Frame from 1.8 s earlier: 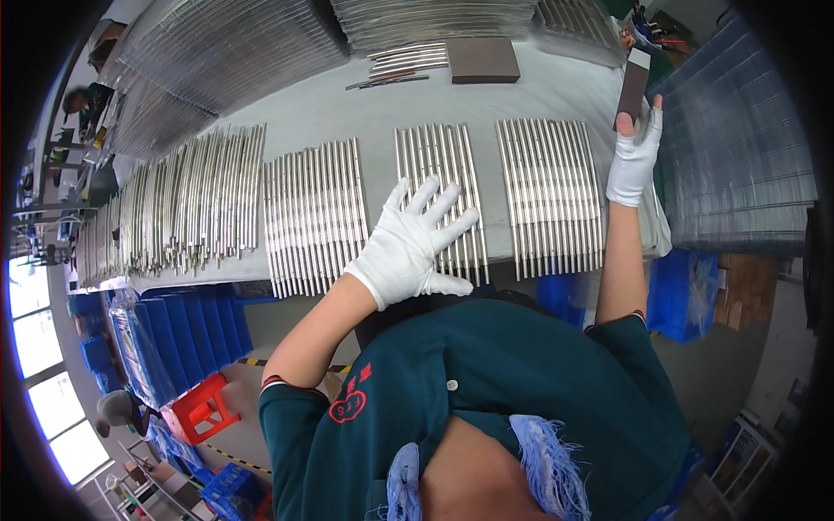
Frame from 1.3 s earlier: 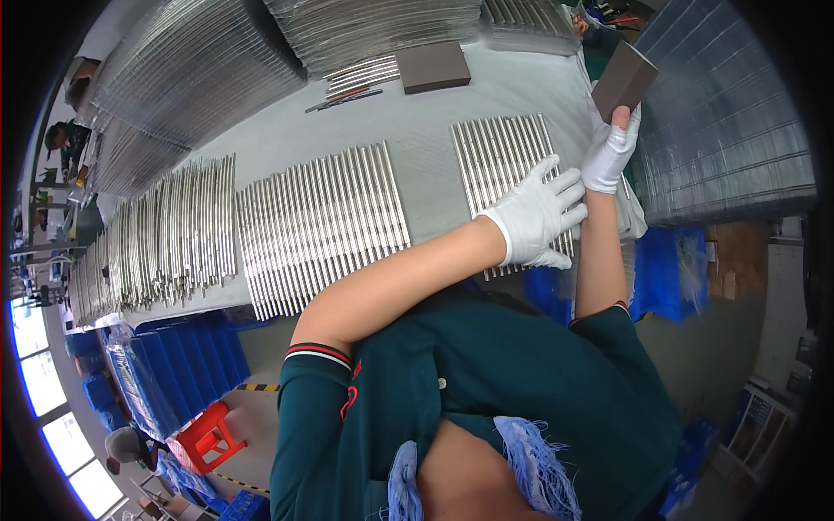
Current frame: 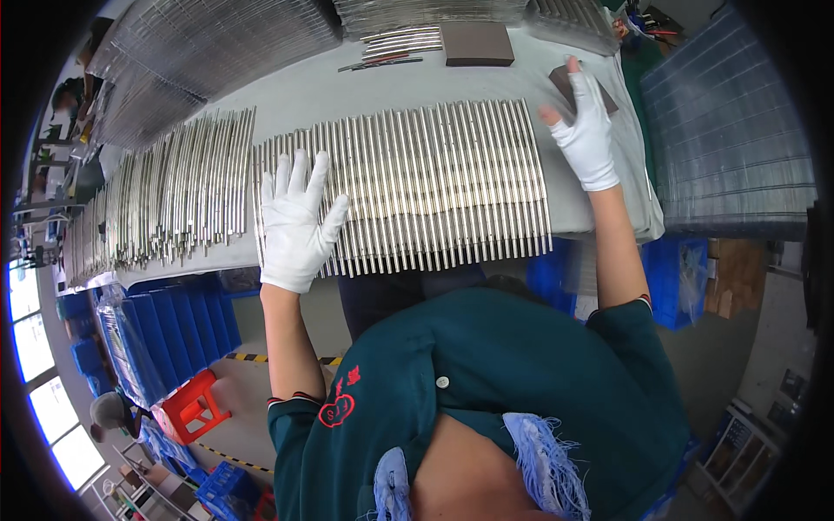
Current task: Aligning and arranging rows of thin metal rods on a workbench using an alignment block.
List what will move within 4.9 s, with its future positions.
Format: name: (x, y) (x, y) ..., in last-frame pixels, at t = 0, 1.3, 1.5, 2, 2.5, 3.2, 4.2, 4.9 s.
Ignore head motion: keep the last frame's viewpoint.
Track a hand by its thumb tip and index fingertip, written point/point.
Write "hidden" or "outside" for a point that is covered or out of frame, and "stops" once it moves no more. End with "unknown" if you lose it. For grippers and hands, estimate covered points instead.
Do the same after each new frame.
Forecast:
row of thin metal rods: (404, 191) (410, 192) (402, 189) (391, 197) (383, 197) (377, 202) (388, 199) (405, 189)
left hand: (354, 200)/(328, 157) (353, 194)/(328, 156) (353, 191)/(330, 153) (360, 192)/(334, 157) (361, 191)/(333, 155) (223, 217)/(241, 182) (213, 219)/(233, 179) (233, 187)/(271, 148)
right hand: (528, 112)/(563, 59) (451, 161)/(435, 110) (506, 147)/(498, 85) (394, 189)/(359, 147) (457, 161)/(427, 114) (355, 187)/(325, 145) (307, 222)/(282, 181) (513, 156)/(498, 106)

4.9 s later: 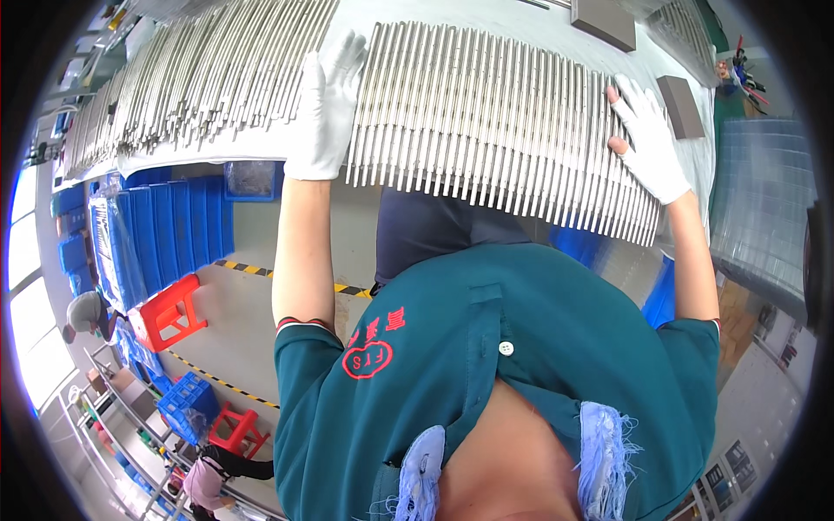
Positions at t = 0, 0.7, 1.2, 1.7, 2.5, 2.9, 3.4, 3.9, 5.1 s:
row of thin metal rods: (502, 124) (512, 127) (499, 129) (505, 128) (496, 122) (495, 123) (492, 123) (487, 120) (535, 131)
left hand: (306, 58)/(355, 34) (471, 95)/(468, 46) (505, 112)/(507, 54) (488, 126)/(496, 71) (405, 109)/(385, 60) (402, 109)/(384, 60) (403, 111)/(384, 61) (403, 108)/(384, 60) (428, 90)/(387, 59)

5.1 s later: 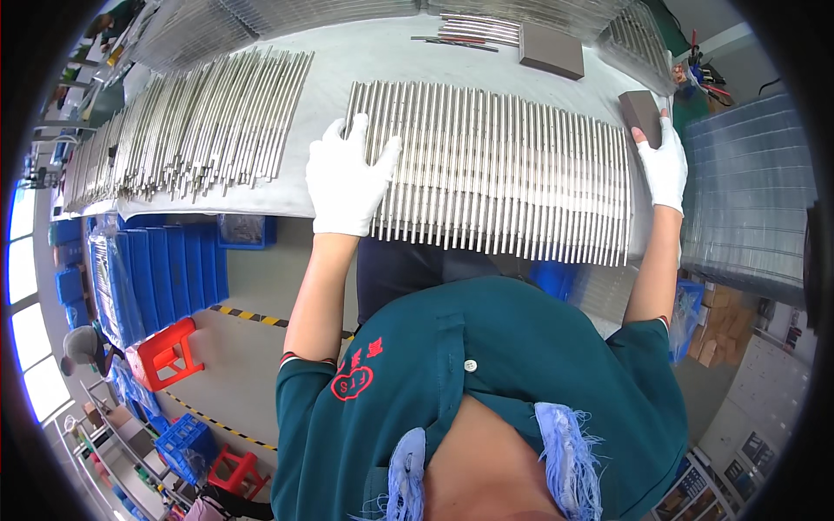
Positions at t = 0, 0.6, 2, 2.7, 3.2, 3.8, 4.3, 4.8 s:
brown rectangular block: (640, 116) (650, 111) (512, 151) (640, 135) (652, 151) stops
row of thin metal rods: (493, 172) (490, 170) (486, 174) (489, 171) (487, 168) (482, 168) (481, 168) (472, 168)
left hand: (392, 145)/(355, 118) (489, 255)/(499, 208) (502, 265)/(513, 226) (502, 263)/(514, 225) (504, 270)/(517, 215) (468, 253)/(468, 189) (438, 252)/(431, 178) (407, 254)/(402, 187)
right hand: (633, 128)/(664, 110) (633, 121)/(660, 98) (540, 173)/(525, 130) (643, 154)/(660, 120) (659, 156)/(679, 138) (611, 122)/(634, 78) (432, 122)/(419, 78) (358, 110)/(340, 77)

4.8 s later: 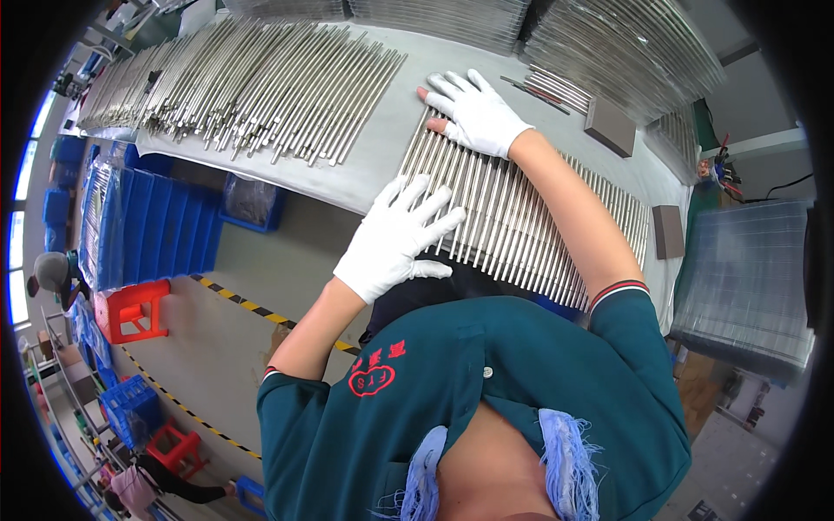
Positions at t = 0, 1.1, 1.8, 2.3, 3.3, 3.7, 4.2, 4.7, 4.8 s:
row of thin metal rods: (524, 211) (515, 212) (526, 216) (510, 206) (541, 221) (557, 224) (545, 221) (539, 215) (538, 210)
left hand: (447, 275)/(460, 211) (425, 258)/(436, 203) (445, 275)/(465, 224) (456, 281)/(469, 204) (457, 281)/(471, 209) (491, 291)/(521, 240) (451, 270)/(451, 197) (445, 215)/(444, 155) (444, 207)/(439, 151)
right hand: (429, 124)/(419, 87) (405, 114)/(403, 79) (434, 118)/(432, 75) (545, 166)/(551, 118) unknown

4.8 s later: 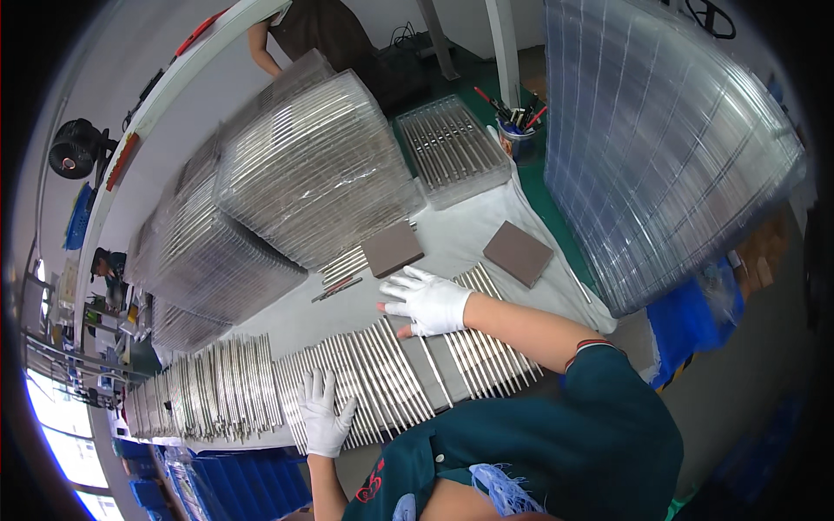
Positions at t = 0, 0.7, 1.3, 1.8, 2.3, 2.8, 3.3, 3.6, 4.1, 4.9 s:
row of thin metal rods: (397, 365) (399, 362) (392, 375) (386, 377) (368, 384) (380, 383) stops
left hand: (357, 402)/(327, 374) (352, 397)/(329, 372) (356, 390)/(331, 366) (359, 391)/(336, 368) (330, 406)/(301, 387) (319, 411)/(296, 397) (317, 402)/(291, 393) (312, 398)/(287, 391) stops
right hand: (399, 336)/(381, 305) (401, 334)/(384, 307) (432, 335)/(405, 294) (422, 385)/(395, 356) (394, 341)/(372, 292) (379, 318)/(365, 286) (387, 296)/(382, 286) stops

